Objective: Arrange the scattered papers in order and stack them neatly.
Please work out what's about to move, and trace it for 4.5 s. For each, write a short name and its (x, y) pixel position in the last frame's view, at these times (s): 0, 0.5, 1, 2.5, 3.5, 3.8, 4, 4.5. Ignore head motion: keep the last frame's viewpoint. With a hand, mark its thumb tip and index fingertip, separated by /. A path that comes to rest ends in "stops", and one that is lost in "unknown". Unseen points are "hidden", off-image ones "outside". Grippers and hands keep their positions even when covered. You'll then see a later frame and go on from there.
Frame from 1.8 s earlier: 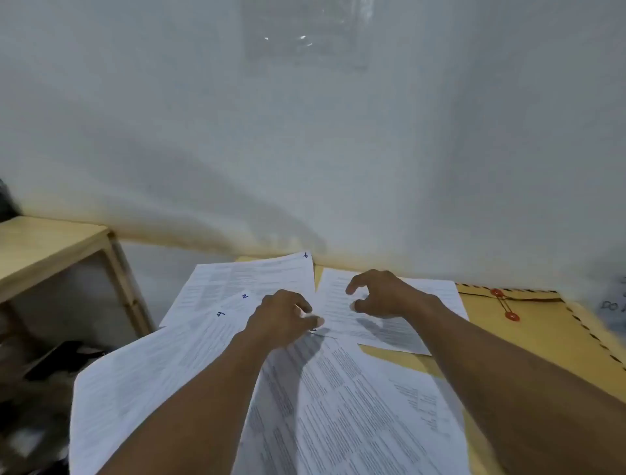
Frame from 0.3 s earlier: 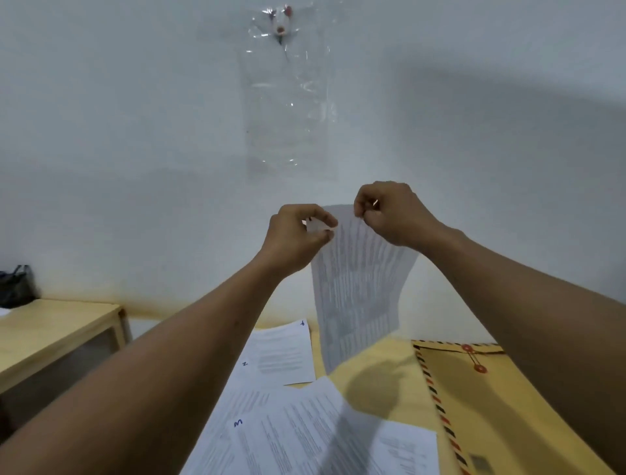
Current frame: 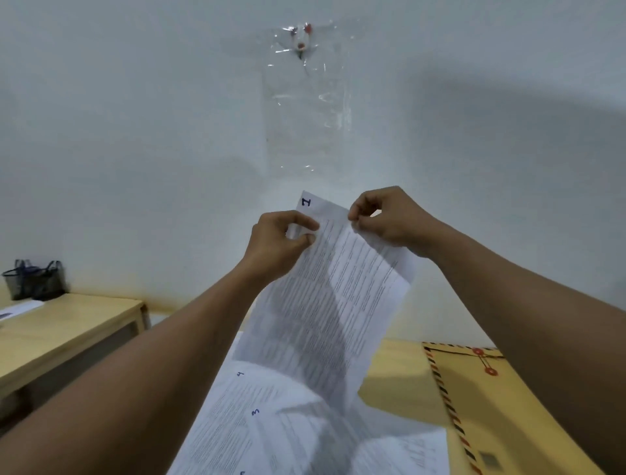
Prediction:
printed sheet numbered 1: (321, 304) (208, 463) (201, 457) (244, 429) (256, 339) (252, 362) (245, 389) (237, 438)
printed sheet numbered 2: (252, 368) (252, 368) (250, 364) (223, 338) (307, 288) (308, 302) hidden hidden
left hand: (313, 234)/(317, 227) (225, 380)/(229, 373) (220, 380)/(225, 373) (249, 366)/(257, 361) (262, 265)/(269, 258) (263, 275)/(266, 267) (262, 301)/(261, 294) (255, 350)/(255, 342)
right hand: (358, 223)/(352, 222) (278, 370)/(278, 371) (263, 363)/(263, 351) (288, 298)/(279, 294) (288, 249)/(287, 247) (290, 269)/(288, 265) (289, 300)/(280, 298) (282, 354)/(278, 346)

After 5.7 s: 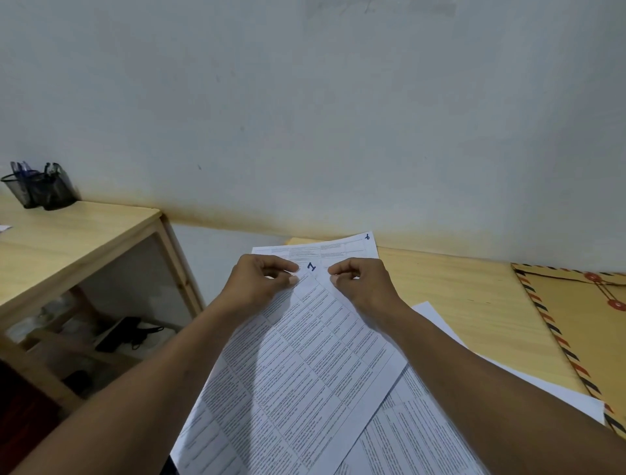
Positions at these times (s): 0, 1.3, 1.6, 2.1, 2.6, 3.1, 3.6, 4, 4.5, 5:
printed sheet numbered 1: (289, 382) (264, 418) (254, 458) (266, 461) (310, 425) (335, 386) (333, 379) (336, 381) stops
printed sheet numbered 3: (411, 436) (424, 463) outside outside outside outside outside hidden hidden hidden
left hand: (298, 279)/(298, 270) (280, 315)/(281, 307) (269, 347)/(270, 338) (281, 351)/(280, 341) (312, 319)/(312, 311) (336, 275)/(336, 268) (331, 270)/(331, 264) (332, 274)/(332, 267) (340, 273)/(336, 269) (337, 272)/(336, 270)
right hand: (335, 276)/(330, 272) (358, 292)/(347, 292) (362, 314)/(349, 314) (346, 347)/(342, 323) (364, 299)/(365, 287) (379, 270)/(382, 273) (381, 260)/(379, 267) (377, 269)/(377, 272) (382, 269)/(373, 277) (380, 270)/(381, 277)

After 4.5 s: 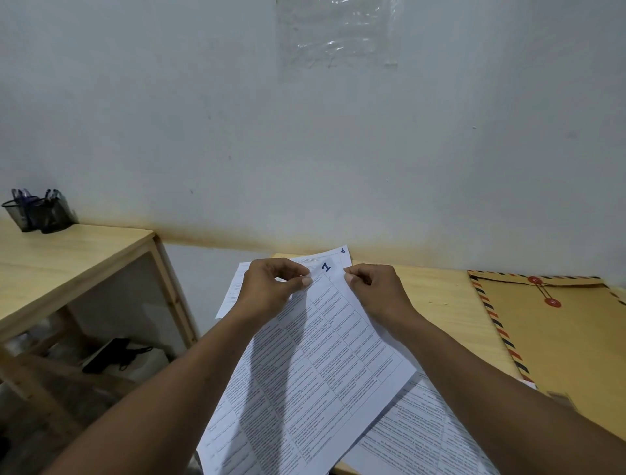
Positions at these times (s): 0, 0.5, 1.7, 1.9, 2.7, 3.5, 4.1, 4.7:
printed sheet numbered 1: (308, 372) (310, 372) (309, 373) (303, 376) (250, 451) (254, 428) (258, 394) (256, 340)
printed sheet numbered 4: (295, 327) (295, 327) (295, 327) (295, 327) (295, 327) (304, 332) (309, 318) (319, 283)
printed sheet numbered 5: (425, 431) (425, 431) (425, 431) (425, 431) (415, 459) (361, 387) stops
left hand: (311, 277)/(307, 274) (308, 276)/(308, 274) (308, 277)/(310, 269) (307, 282)/(307, 276) (256, 361)/(257, 350) (259, 342)/(261, 333) (260, 314)/(261, 307) (253, 259)/(254, 251)
right hand: (348, 274)/(340, 280) (345, 274)/(347, 280) (353, 275)/(342, 263) (348, 276)/(337, 266) (349, 334)/(335, 323) (315, 318)/(324, 294) (314, 315)/(316, 282) (314, 250)/(305, 249)

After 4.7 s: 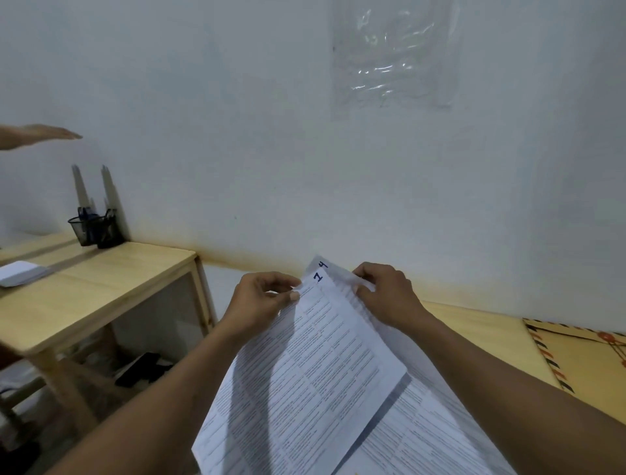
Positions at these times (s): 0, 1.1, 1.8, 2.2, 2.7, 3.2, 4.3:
printed sheet numbered 1: (298, 380) (302, 355) (296, 384) (300, 395) (297, 400) (290, 389) (266, 463)
printed sheet numbered 5: (421, 436) (421, 436) (421, 436) (421, 436) (421, 436) (421, 436) outside
left hand: (298, 294)/(300, 285) (302, 260)/(301, 250) (302, 284)/(301, 271) (298, 293)/(300, 281) (285, 312)/(294, 291) (277, 302)/(286, 279) (259, 377)/(277, 350)
right hand: (360, 287)/(350, 286) (358, 271)/(345, 272) (358, 285)/(340, 270) (353, 291)/(339, 271) (355, 302)/(342, 290) (368, 305)/(347, 289) (367, 396)/(356, 376)

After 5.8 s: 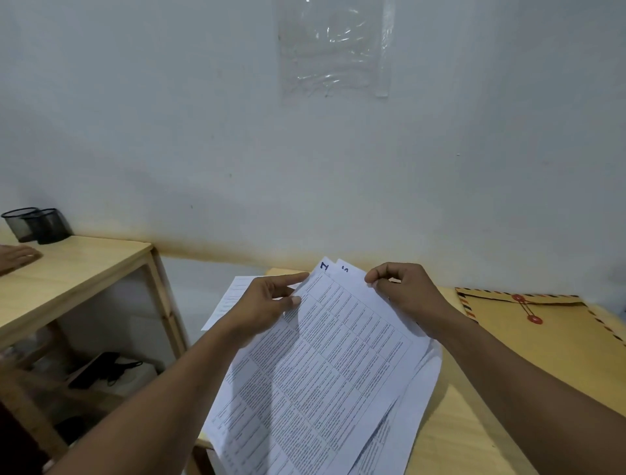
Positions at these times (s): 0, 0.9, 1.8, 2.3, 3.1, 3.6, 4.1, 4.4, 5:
printed sheet numbered 1: (318, 372) (314, 374) (308, 380) (285, 384) (281, 388) (294, 376) (314, 368) (325, 359) (326, 362)
printed sheet numbered 6: (240, 299) (240, 299) (240, 299) (270, 279) (311, 295) (329, 288) (370, 284) (370, 263) hidden
left hand: (296, 300)/(306, 276) (296, 302)/(308, 279) (295, 302)/(302, 281) (272, 307)/(282, 293) (276, 308)/(288, 295) (288, 298)/(298, 286) (308, 285)/(320, 273) (314, 279)/(329, 264) (321, 276)/(327, 260)
right hand: (377, 284)/(368, 285) (363, 296)/(356, 281) (349, 297)/(337, 284) (339, 290)/(337, 301) (348, 326)/(350, 319) (369, 328)/(352, 310) (368, 290)/(366, 280) (373, 281)/(365, 298) (370, 288)/(367, 308)

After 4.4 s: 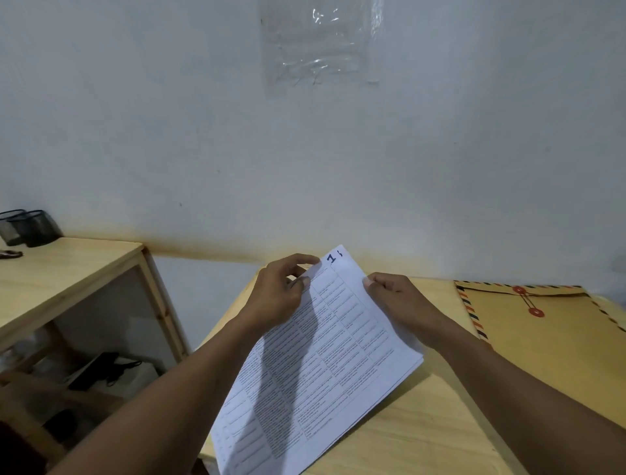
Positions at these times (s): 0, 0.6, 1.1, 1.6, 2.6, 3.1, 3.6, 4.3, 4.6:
printed sheet numbered 1: (318, 362) (318, 366) (321, 368) (323, 373) (340, 390) (374, 411) (378, 413) (381, 407) (387, 426)
left hand: (305, 278)/(320, 262) (311, 275)/(318, 258) (315, 278)/(323, 265) (319, 282)/(324, 263) (333, 293)/(341, 279) (368, 301)/(374, 287) (376, 308)/(380, 290) (377, 307)/(380, 289) (388, 317)/(396, 300)
right hand: (366, 279)/(358, 297) (364, 286)/(361, 307) (363, 291)/(372, 310) (368, 293)/(358, 295) (384, 294)/(373, 290) (419, 304)/(411, 298) (426, 307)/(417, 302) (428, 302)/(418, 295) (456, 325)/(437, 316)

